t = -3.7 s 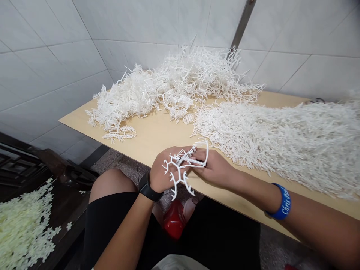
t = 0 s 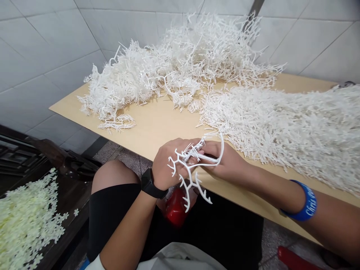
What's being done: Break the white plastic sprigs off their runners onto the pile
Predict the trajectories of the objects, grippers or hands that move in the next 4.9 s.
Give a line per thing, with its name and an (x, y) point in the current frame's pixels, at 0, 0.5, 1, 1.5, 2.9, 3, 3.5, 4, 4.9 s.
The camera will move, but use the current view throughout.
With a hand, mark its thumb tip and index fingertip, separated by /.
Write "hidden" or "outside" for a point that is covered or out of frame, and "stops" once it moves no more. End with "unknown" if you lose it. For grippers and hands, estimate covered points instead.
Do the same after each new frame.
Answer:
white plastic runner with sprigs: (191, 161) (191, 160) (190, 158) (190, 158) (191, 160) (191, 160) (191, 159) (191, 158) (185, 155)
left hand: (198, 156)/(206, 144) (197, 155)/(205, 141) (199, 154)/(205, 142) (198, 155)/(204, 143) (198, 156)/(204, 142) (199, 156)/(204, 142) (199, 155)/(205, 143) (199, 155)/(205, 143) (193, 150)/(194, 147)

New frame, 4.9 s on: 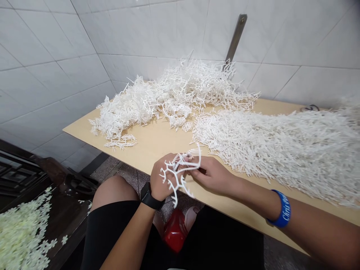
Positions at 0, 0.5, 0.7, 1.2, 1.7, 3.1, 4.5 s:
white plastic runner with sprigs: (180, 169) (167, 152) (168, 153) (180, 160) (177, 153) (175, 157) (162, 149)
left hand: (186, 164)/(188, 162) (175, 151)/(180, 156) (178, 153)/(183, 155) (188, 163)/(193, 151) (179, 154)/(181, 160) (186, 161)/(194, 149) (170, 147)/(183, 149)
right hand: (189, 169)/(186, 177) (197, 159)/(204, 171) (213, 140)/(214, 158) (187, 169)/(189, 167) (189, 169)/(199, 180) (186, 170)/(186, 170) (191, 171)/(191, 186)

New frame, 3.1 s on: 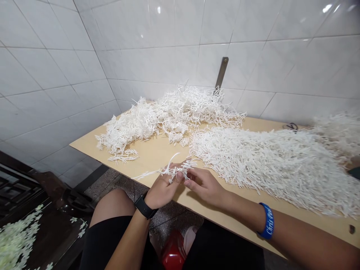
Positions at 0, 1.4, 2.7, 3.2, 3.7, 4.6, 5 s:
white plastic runner with sprigs: (174, 170) (162, 163) (170, 163) (174, 167) (181, 172) (178, 171) (169, 163)
left hand: (183, 173)/(190, 163) (169, 161)/(181, 163) (174, 163)/(179, 163) (179, 169)/(181, 171) (187, 176)/(189, 173) (183, 173)/(186, 175) (172, 163)/(174, 169)
right hand: (183, 181)/(183, 182) (187, 182)/(188, 197) (216, 153)/(214, 136) (186, 175)/(185, 169) (189, 174)/(186, 178) (188, 176)/(188, 181) (194, 179)/(192, 184)

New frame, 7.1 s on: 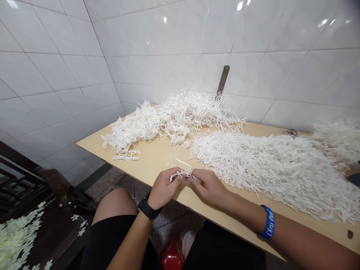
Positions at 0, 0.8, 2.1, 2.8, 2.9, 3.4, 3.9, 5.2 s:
white plastic runner with sprigs: (181, 173) (181, 171) (183, 176) (183, 178) (183, 178) (185, 180) (185, 182) (186, 187)
left hand: (185, 174)/(187, 181) (185, 171)/(182, 184) (186, 178)/(194, 181) (187, 181)/(191, 180) (186, 182)/(191, 181) (186, 184)/(189, 185) (187, 186)/(189, 190) (184, 192)/(194, 198)
right hand: (188, 179)/(195, 188) (192, 180)/(198, 190) (187, 181)/(189, 178) (188, 181)/(191, 184) (188, 181)/(192, 184) (190, 185)/(192, 186) (192, 187)/(194, 190) (190, 189)/(196, 197)

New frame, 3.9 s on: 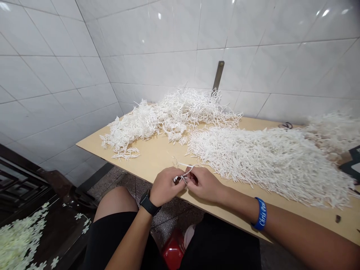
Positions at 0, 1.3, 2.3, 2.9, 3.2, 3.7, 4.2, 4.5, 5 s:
white plastic runner with sprigs: (182, 176) (182, 181) (172, 171) (176, 170) (179, 175) (177, 174) (168, 168) (172, 167) (171, 166)
left hand: (184, 180)/(186, 184) (181, 185)/(190, 191) (181, 174)/(182, 179) (184, 173)/(183, 178) (185, 175)/(184, 184) (185, 174)/(185, 188) (177, 169)/(177, 182) (181, 169)/(183, 176) (181, 168)/(180, 171)
right hand: (188, 181)/(191, 183) (186, 183)/(192, 190) (192, 167)/(198, 177) (179, 184)/(186, 179) (181, 179)/(187, 189) (182, 171)/(192, 189) (202, 150)/(203, 165) (200, 152)/(207, 163) (197, 159)/(195, 162)

